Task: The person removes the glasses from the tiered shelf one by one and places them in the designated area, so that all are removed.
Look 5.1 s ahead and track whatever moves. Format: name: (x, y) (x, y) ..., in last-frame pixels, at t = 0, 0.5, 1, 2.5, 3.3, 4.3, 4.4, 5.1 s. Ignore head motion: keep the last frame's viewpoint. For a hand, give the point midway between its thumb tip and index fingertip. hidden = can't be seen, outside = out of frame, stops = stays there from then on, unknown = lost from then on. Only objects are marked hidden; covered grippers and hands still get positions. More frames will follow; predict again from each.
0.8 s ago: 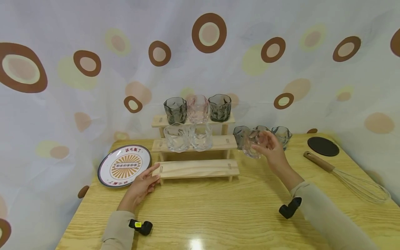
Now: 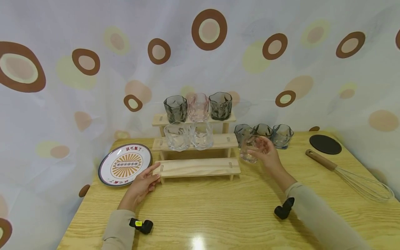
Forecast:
right hand: (257, 142) (254, 143) (253, 144) (259, 143) (245, 135) (217, 130) (216, 130) (207, 128)

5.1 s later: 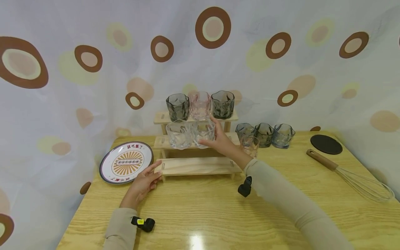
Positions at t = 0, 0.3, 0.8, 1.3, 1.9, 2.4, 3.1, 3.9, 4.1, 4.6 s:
clear glass tumbler: (203, 134) (203, 134) (203, 134) (205, 134) (215, 139) (236, 140) (266, 143) (275, 148) (274, 148) (271, 149)
right hand: (209, 127) (208, 127) (208, 127) (209, 128) (219, 132) (240, 134) (268, 136) (278, 140) (278, 141) (274, 143)

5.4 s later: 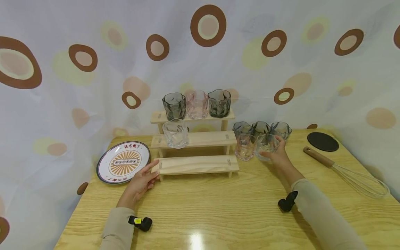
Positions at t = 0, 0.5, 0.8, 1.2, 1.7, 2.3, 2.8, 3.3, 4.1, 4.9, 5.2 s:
right hand: (270, 142) (270, 142) (270, 142) (272, 143) (282, 140) (276, 133) (238, 135) (209, 132) (188, 126) (181, 126) (181, 128)

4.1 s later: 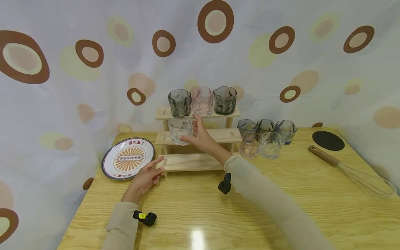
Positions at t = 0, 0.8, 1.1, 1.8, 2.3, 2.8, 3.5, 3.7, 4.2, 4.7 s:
clear glass tumbler: (181, 131) (181, 130) (181, 132) (190, 138) (218, 138) (252, 138) (287, 136) (297, 139) (303, 146) (298, 147)
right hand: (193, 124) (186, 123) (186, 125) (195, 130) (223, 130) (257, 127) (290, 128) (299, 130) (305, 137) (300, 139)

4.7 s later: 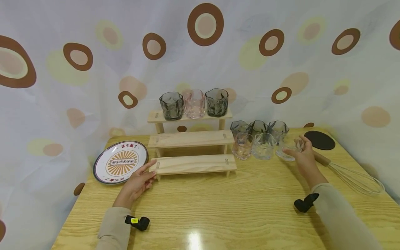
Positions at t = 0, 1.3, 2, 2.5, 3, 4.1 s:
right hand: (292, 139) (289, 140) (301, 139) (292, 121) (264, 114) (228, 98)

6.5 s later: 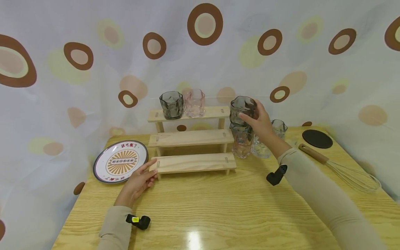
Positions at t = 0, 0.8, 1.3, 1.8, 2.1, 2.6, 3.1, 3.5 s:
dark gray glass tumbler: (242, 111) (256, 138) (253, 154) (254, 158) (253, 159) stops
right hand: (249, 107) (262, 131) (258, 149) (258, 154) (257, 156) (255, 156) (258, 155) (265, 151)

